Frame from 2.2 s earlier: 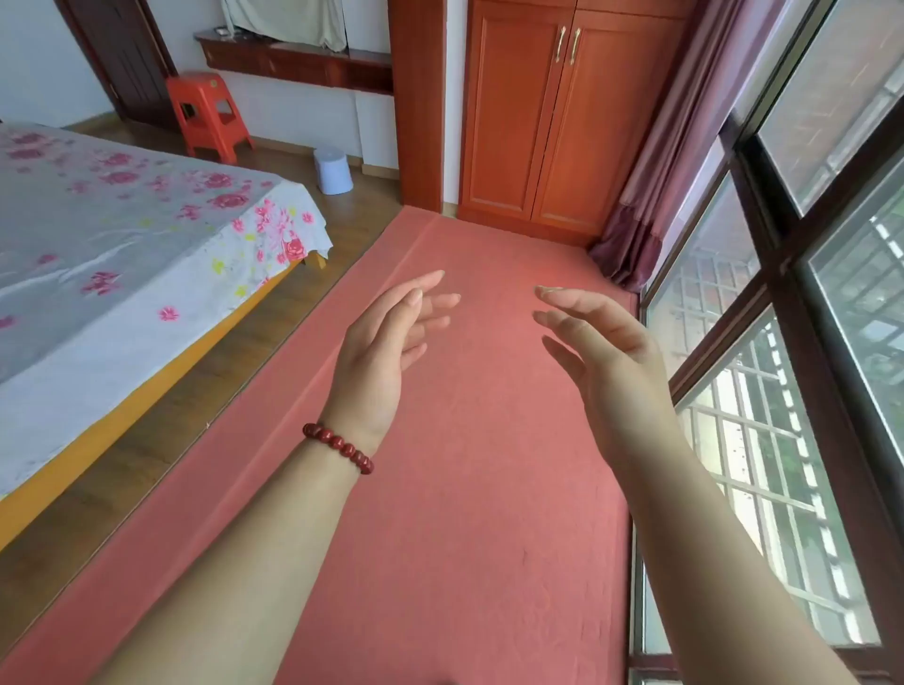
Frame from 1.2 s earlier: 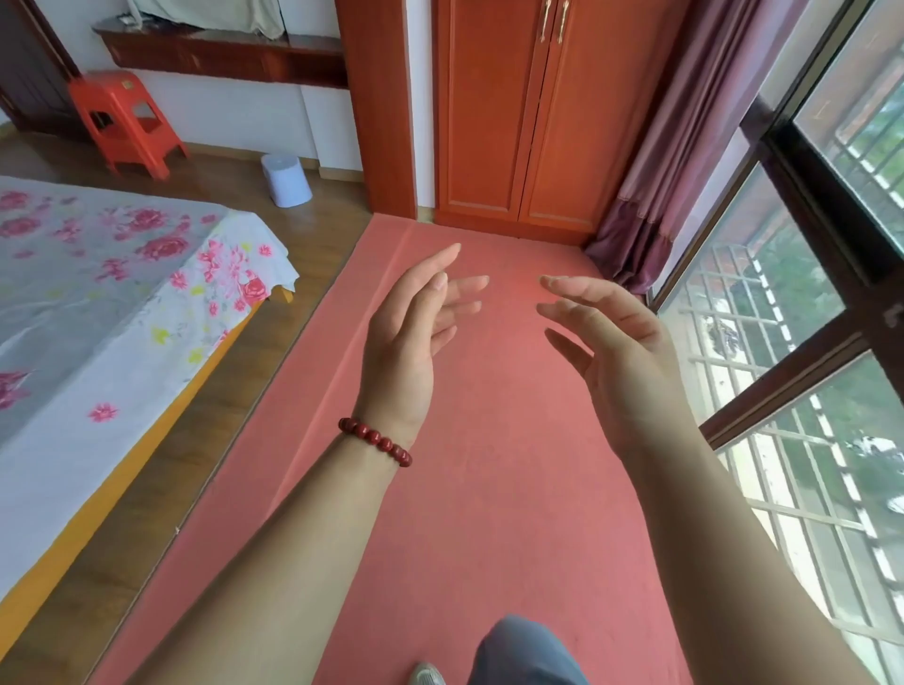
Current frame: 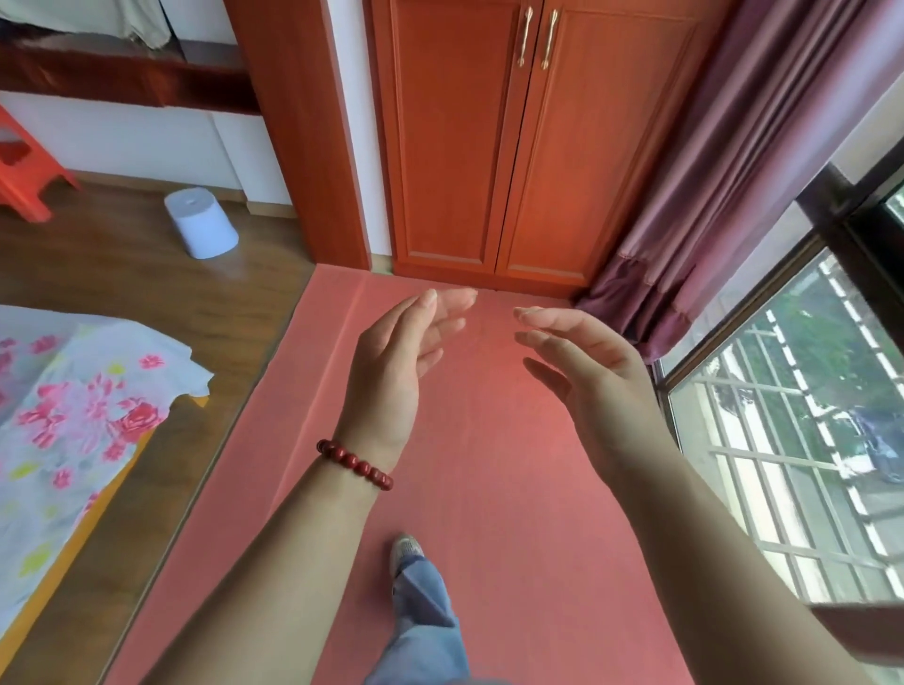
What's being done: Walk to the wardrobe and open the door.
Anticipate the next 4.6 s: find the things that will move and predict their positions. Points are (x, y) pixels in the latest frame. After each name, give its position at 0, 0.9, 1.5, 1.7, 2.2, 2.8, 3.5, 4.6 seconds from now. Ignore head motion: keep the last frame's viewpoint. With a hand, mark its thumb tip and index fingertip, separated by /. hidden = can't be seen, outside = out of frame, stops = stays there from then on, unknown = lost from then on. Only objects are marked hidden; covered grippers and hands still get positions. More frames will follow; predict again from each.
left hand: (426, 294)/(478, 295) (315, 61)/(347, 66) (286, 16)/(307, 21) (250, 0)/(272, 5) outside outside outside outside
right hand: (527, 342)/(522, 324) (368, 88)/(360, 77) (323, 28)/(316, 27) (285, 13)/(279, 11) outside outside outside outside

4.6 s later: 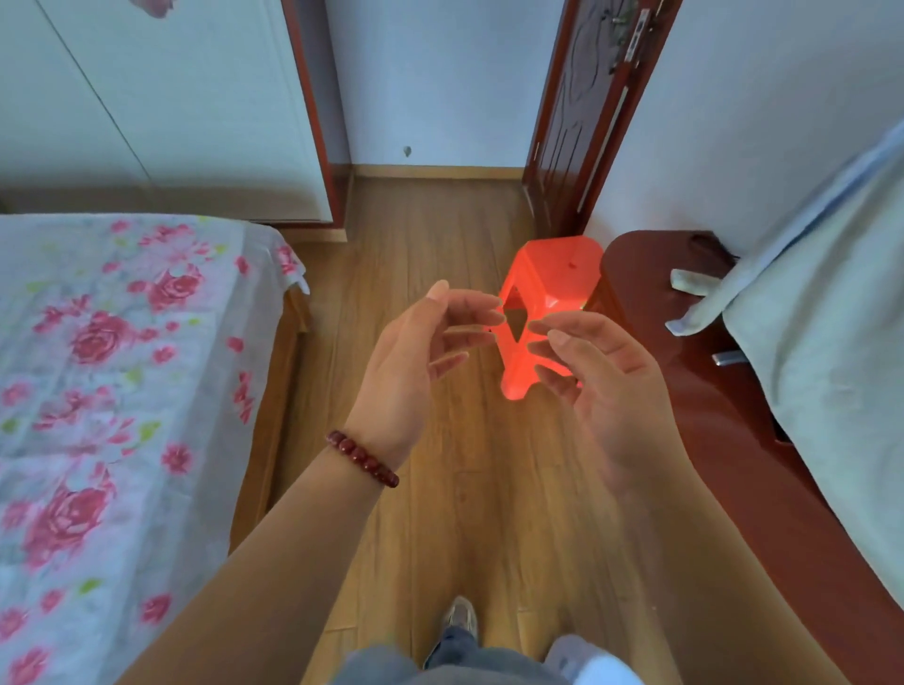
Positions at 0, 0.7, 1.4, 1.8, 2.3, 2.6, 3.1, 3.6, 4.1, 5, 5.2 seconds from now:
white sliding wardrobe door with pink ornament: (169, 49) (169, 49) (169, 49) (169, 49) (169, 49) (169, 49) (169, 49) (169, 49) (169, 49) outside outside
left hand: (442, 284)/(508, 314) (328, 71)/(362, 90) outside/(347, 0) outside outside outside outside outside outside outside outside
right hand: (546, 336)/(540, 328) (392, 112)/(381, 95) (366, 4)/outside outside outside outside outside outside outside outside outside

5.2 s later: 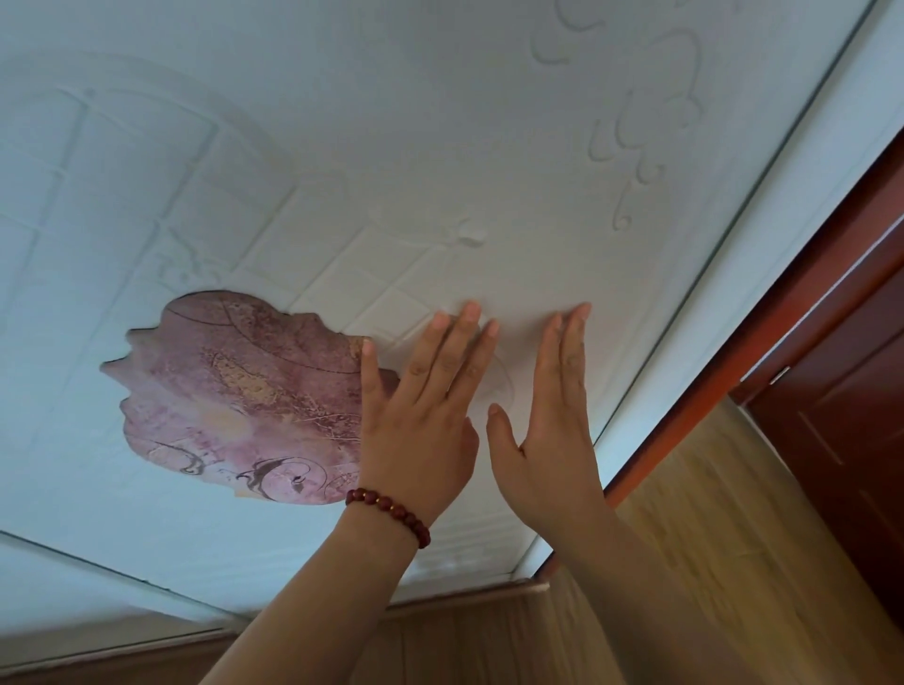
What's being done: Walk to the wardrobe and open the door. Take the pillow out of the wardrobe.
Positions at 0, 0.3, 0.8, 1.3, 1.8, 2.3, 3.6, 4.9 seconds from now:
white sliding wardrobe door with pink ornament: (247, 398) (209, 399) (61, 423) outside outside outside (149, 484) (149, 484)
left hand: (456, 412)/(482, 320) (435, 420)/(446, 321) (409, 448)/(366, 342) (388, 448)/(400, 363) (369, 461)/(378, 345) (322, 485)/(310, 370) (416, 411)/(387, 340) (412, 387)/(397, 342)
right hand: (493, 400)/(559, 313) (474, 412)/(529, 319) (413, 442)/(447, 343) (435, 443)/(474, 349) (410, 460)/(422, 358) (345, 466)/(305, 366) (409, 407)/(405, 376) (410, 373)/(411, 339)

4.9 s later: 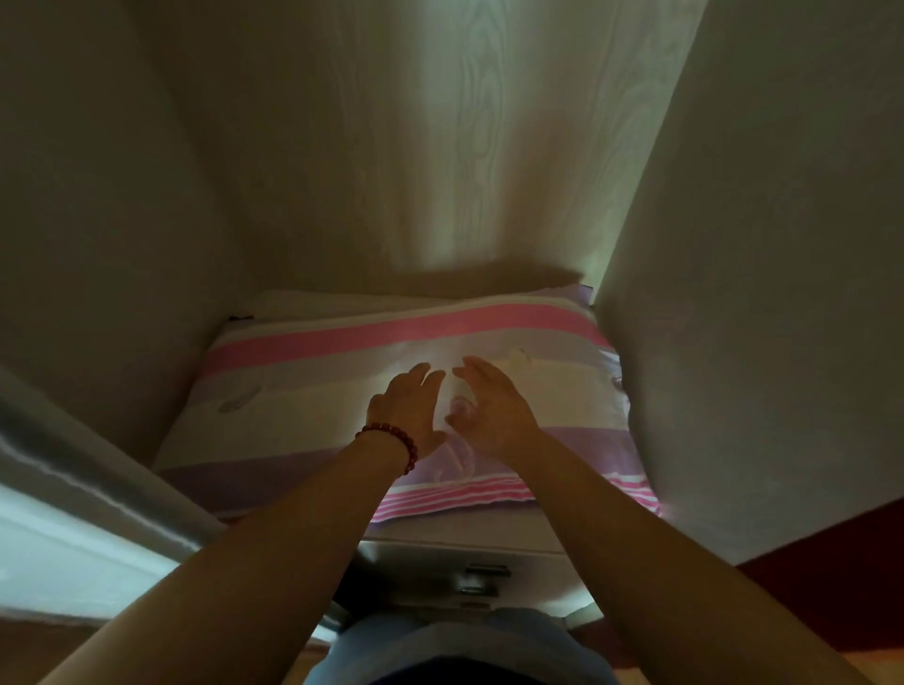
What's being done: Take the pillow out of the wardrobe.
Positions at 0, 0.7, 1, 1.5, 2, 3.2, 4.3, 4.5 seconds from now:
pink and purple striped pillow: (410, 403) (416, 394) (432, 416) (460, 392) (435, 507) outside outside hidden
left hand: (447, 432)/(437, 367) (423, 368)/(428, 363) (451, 350)/(455, 351) (453, 290)/(423, 332) (408, 345)/(380, 384) (634, 684)/outside outside outside
right hand: (448, 413)/(457, 366) (481, 376)/(477, 377) (495, 352)/(502, 361) (508, 286)/(512, 307) (476, 345)/(473, 382) outside outside unknown

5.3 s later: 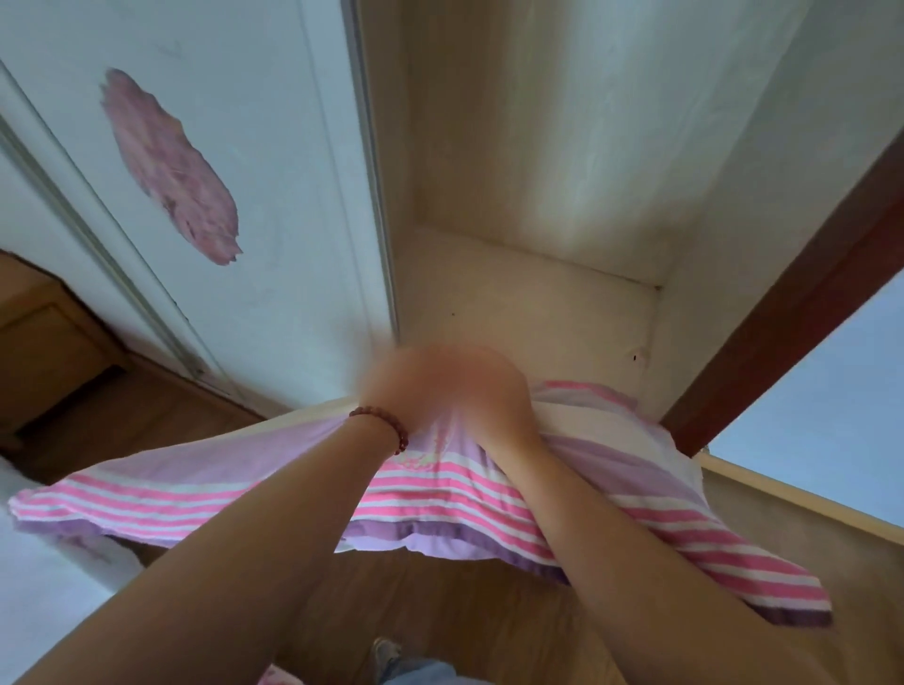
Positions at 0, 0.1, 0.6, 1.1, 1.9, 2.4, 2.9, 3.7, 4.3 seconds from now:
white sliding wardrobe door with pink ornament: (169, 167) (169, 167) (169, 167) (169, 167) (167, 157) (170, 158) (198, 166) (231, 177) (253, 206)
pink and purple striped pillow: (438, 473) (413, 444) (354, 379) (337, 352) (346, 342) (347, 346) (384, 368) (463, 422) (425, 420)
left hand: (449, 341)/(437, 386) (423, 318)/(415, 359) (368, 264)/(374, 265) (362, 246)/(345, 216) (365, 242)/(335, 211) (360, 253)/(342, 215) (403, 268)/(377, 222) (444, 294)/(417, 256) (433, 277)/(424, 251)
right hand: (468, 357)/(476, 386) (441, 334)/(450, 361) (392, 275)/(384, 297) (382, 256)/(377, 276) (391, 254)/(384, 271) (386, 260)/(380, 277) (427, 278)/(424, 298) (516, 334)/(513, 359) (511, 343)/(497, 363)

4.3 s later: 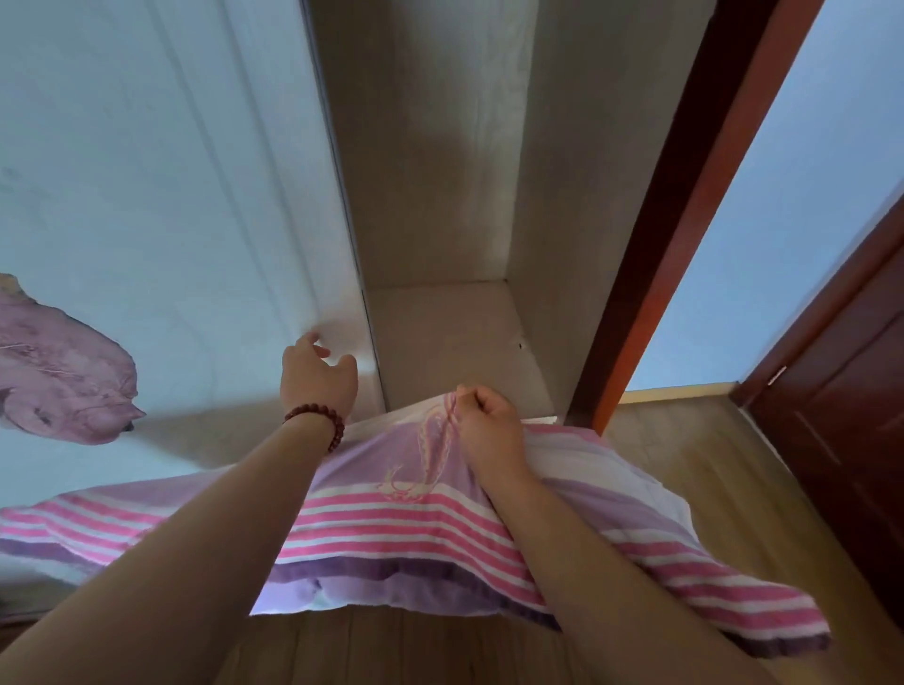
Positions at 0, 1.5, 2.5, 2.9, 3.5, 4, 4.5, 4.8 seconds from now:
white sliding wardrobe door with pink ornament: (56, 360) (238, 335) (319, 320) (329, 319) (308, 313) stops
pink and purple striped pillow: (417, 508) (517, 499) (604, 470) (628, 471) (649, 480) (619, 520) (498, 555) (419, 586)
left hand: (343, 355)/(317, 331) (501, 343)/(493, 325) (574, 346)/(576, 312) (588, 345)/(585, 313) (597, 391)/(606, 405) (567, 432)/(553, 430) (480, 454)/(480, 469) (388, 484)/(390, 521)
right hand: (461, 388)/(462, 415) (559, 389)/(546, 407) (618, 369)/(624, 384) (632, 366)/(645, 386) (666, 367)/(686, 394) (667, 408)/(692, 436) (542, 474)/(563, 475) (449, 480)/(495, 495)

